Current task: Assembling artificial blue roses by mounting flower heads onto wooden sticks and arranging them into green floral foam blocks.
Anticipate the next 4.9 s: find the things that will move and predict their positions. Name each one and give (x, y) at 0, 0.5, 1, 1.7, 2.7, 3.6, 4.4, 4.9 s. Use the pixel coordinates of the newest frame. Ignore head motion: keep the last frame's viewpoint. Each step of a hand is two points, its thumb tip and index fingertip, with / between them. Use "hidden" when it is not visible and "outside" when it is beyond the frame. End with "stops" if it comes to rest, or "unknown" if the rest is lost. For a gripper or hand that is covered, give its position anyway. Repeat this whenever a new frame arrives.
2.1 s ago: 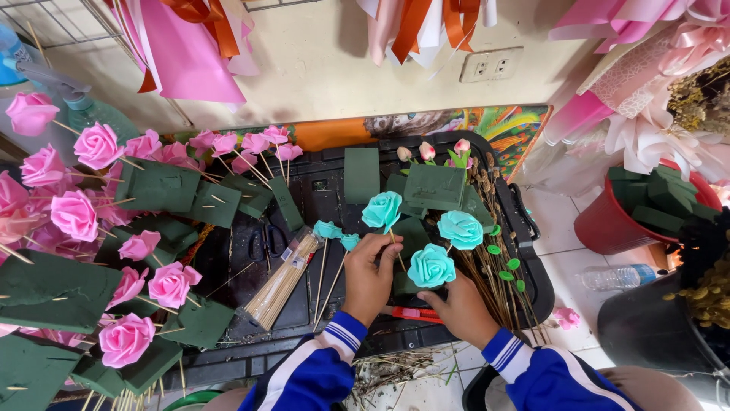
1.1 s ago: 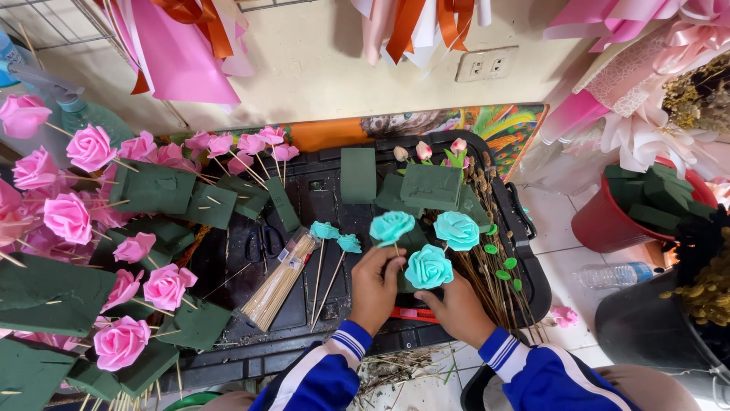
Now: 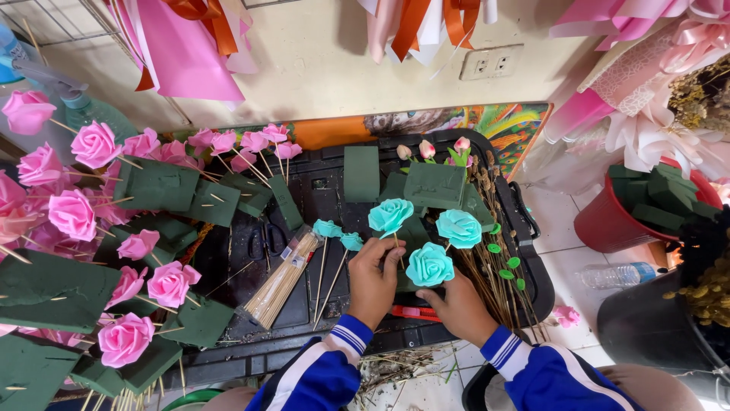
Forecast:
blue rose on a wooden stick: (390, 217) (394, 224) (397, 231) (407, 228) (393, 228) (395, 227) (408, 259) (402, 201)
left hand: (398, 247)/(404, 245) (400, 253)/(406, 253) (403, 261)/(409, 259) (404, 253)/(395, 271) (402, 256)/(405, 257) (399, 259)/(404, 260) (393, 263)/(410, 244) (414, 284)/(408, 259)

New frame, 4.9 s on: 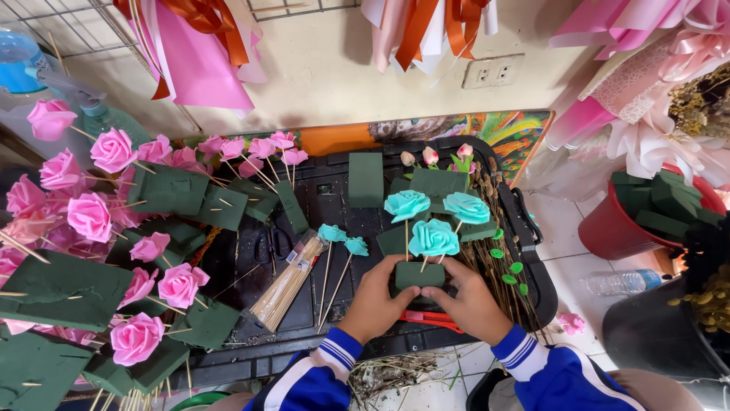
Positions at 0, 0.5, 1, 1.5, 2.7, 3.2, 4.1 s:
green floral foam block with blue roses: (420, 277) (424, 285) (428, 291) (425, 290) (337, 233) (403, 283) (405, 282)
blue rose on a wooden stick: (406, 205) (408, 208) (419, 207) (414, 207) (281, 169) (380, 224) (385, 221)
blue rose on a wooden stick: (356, 247) (356, 247) (356, 247) (356, 247) (405, 228) (518, 250) (503, 259)
left hand: (418, 287)/(412, 262) (426, 291)/(418, 275) (434, 295)/(428, 280) (430, 294)/(423, 278) (339, 243)/(326, 225) (403, 295)/(391, 281) (403, 293)/(395, 276)
right hand: (424, 288)/(423, 262) (431, 276)/(431, 267) (442, 270)/(439, 272) (439, 270)/(437, 270) (384, 277)/(381, 278) (457, 281)/(456, 278) (451, 277)/(446, 273)

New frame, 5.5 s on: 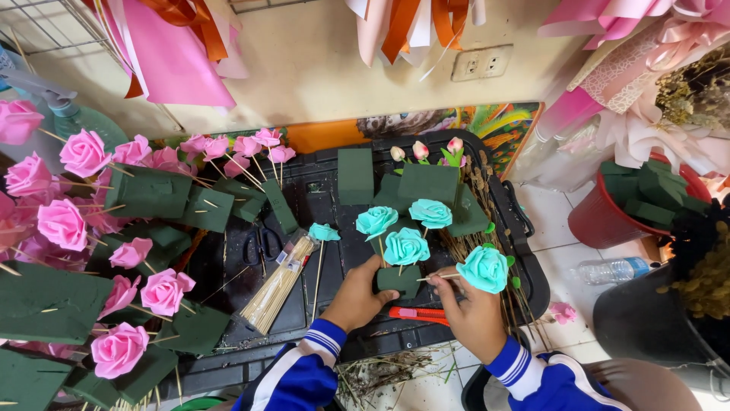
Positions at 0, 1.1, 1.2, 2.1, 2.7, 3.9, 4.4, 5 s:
green floral foam block with blue roses: (398, 282) (400, 282) (400, 282) (398, 283) (398, 284) (410, 277) (412, 277) (421, 274)
blue rose on a wooden stick: (376, 221) (378, 224) (378, 224) (376, 227) (377, 226) (396, 210) (401, 214) (403, 214)
blue rose on a wooden stick: (484, 269) (462, 274) (463, 271) (453, 282) (447, 281) (457, 278) stops
blue rose on a wooden stick: (323, 233) (323, 233) (323, 233) (323, 233) (323, 233) (323, 233) (324, 234) (387, 274)
left hand: (397, 293)/(391, 275) (398, 294)/(388, 278) (398, 294)/(389, 278) (399, 295)/(395, 275) (398, 295)/(394, 275) (401, 289)/(392, 256) (320, 281)/(312, 273) (391, 282)/(401, 268)
right hand: (439, 279)/(432, 278) (434, 283)/(431, 277) (435, 280)/(432, 277) (426, 289)/(427, 277) (424, 290)/(425, 272) (420, 288)/(422, 263) (427, 284)/(438, 258) (424, 285)/(426, 259)

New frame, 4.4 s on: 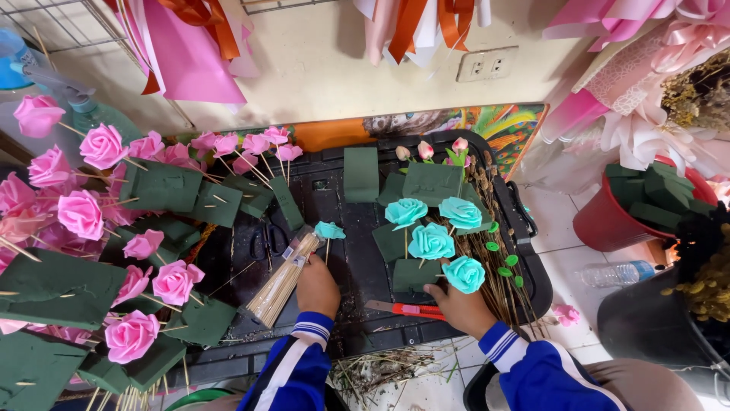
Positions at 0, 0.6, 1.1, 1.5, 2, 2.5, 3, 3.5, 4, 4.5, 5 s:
green floral foam block with blue roses: (415, 275) (424, 272) (431, 274) stops
blue rose on a wooden stick: (328, 231) (389, 269) (404, 283) (405, 282) (402, 279) (395, 275) (398, 276) (399, 277) (398, 274) (399, 285) (398, 281)
left hand: (324, 278)/(316, 269) (394, 277)/(403, 264) (403, 281)/(414, 276) (404, 279)/(414, 272) (399, 276)/(413, 267) (395, 278)/(409, 272) (399, 277)/(411, 281) (401, 279)/(412, 275) (400, 279)/(409, 264) (400, 286)/(412, 275) (398, 282)/(408, 267)
right hand: (429, 281)/(441, 257) (426, 283)/(429, 258) (426, 283)/(432, 257) (427, 285)/(432, 264) (426, 286)/(433, 262) (426, 285)/(432, 271) (425, 285)/(428, 267) (426, 285)/(431, 273) (425, 284)/(428, 260) stops

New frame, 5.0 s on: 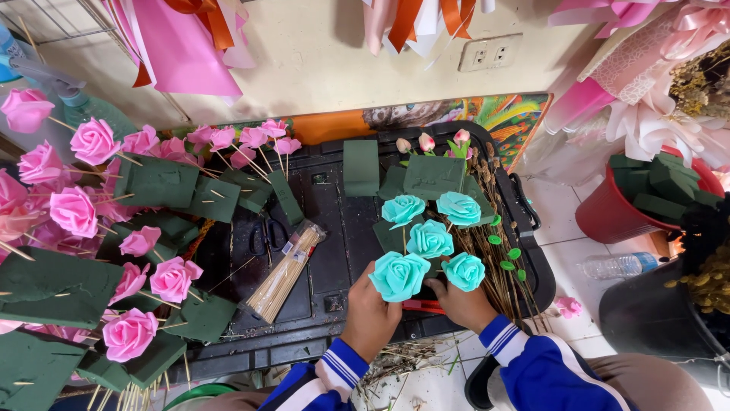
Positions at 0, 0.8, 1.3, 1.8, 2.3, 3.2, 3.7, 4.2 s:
green floral foam block with blue roses: (435, 268) (427, 268) (426, 268) (427, 264) (431, 264) (430, 258) (412, 273) (409, 283)
blue rose on a wooden stick: (403, 210) (403, 211) (404, 208) (404, 205) (406, 206) (402, 192) (373, 190) (386, 189)
blue rose on a wooden stick: (463, 272) (464, 272) (464, 271) (464, 267) (464, 266) (465, 254) (446, 232) (450, 227)
blue rose on a wooden stick: (398, 276) (400, 285) (398, 281) (400, 275) (403, 270) (400, 263) (381, 251) (389, 234)
left hand: (399, 278)/(409, 262) (402, 283)/(407, 272) (398, 281)/(408, 269) (401, 272)/(406, 264) (404, 268)/(406, 252) (413, 273)/(393, 240) (404, 273)/(392, 247) (405, 274)/(404, 259)
right hand: (426, 279)/(428, 257) (429, 278)/(424, 259) (430, 280)/(432, 251) (428, 277)/(427, 246) (426, 276)/(434, 246) (425, 270)/(430, 244) (430, 269)/(433, 255) (432, 265)/(432, 269)

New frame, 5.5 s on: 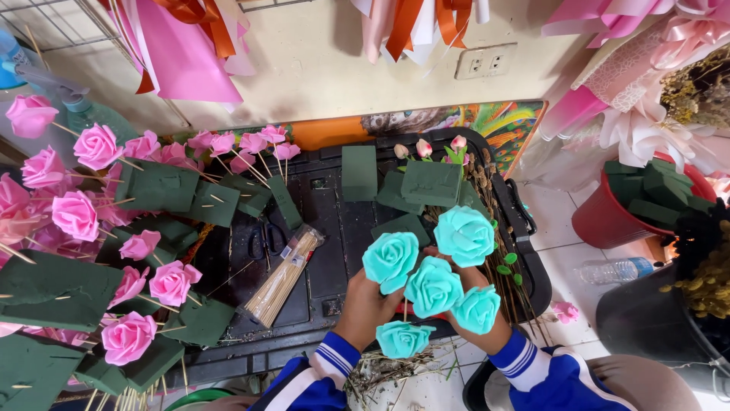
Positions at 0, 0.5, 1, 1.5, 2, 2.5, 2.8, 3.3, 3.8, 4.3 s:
green floral foam block with blue roses: (417, 291) (419, 288) (414, 289) (423, 275) (429, 272) (428, 273) (432, 276) stops
blue rose on a wooden stick: (390, 260) (395, 246) (391, 244) (411, 220) (409, 215) (403, 220) (404, 221) (398, 227) stops
blue rose on a wooden stick: (476, 309) (488, 291) (476, 308) (484, 290) (479, 282) (473, 282) stops
blue rose on a wooden stick: (404, 339) (420, 332) (401, 332) (411, 304) (401, 297) (401, 297) (394, 290) (399, 283) (396, 274) (405, 291)
left hand: (410, 282)/(405, 249) (420, 301)/(412, 264) (419, 298)/(414, 251) (420, 290)/(416, 282) (412, 289)/(413, 288) (410, 292)/(412, 286) (399, 288)/(412, 282) (401, 284)/(413, 281) (397, 279)/(411, 267) (404, 287)/(415, 282)
right hand: (443, 268)/(433, 249) (439, 282)/(427, 263) (426, 290)/(427, 253) (430, 284)/(428, 274) (429, 279)/(423, 265) (430, 278)/(417, 265) (429, 281)/(417, 260) (427, 284)/(441, 294) (425, 282)/(420, 268) (426, 281)/(422, 280)

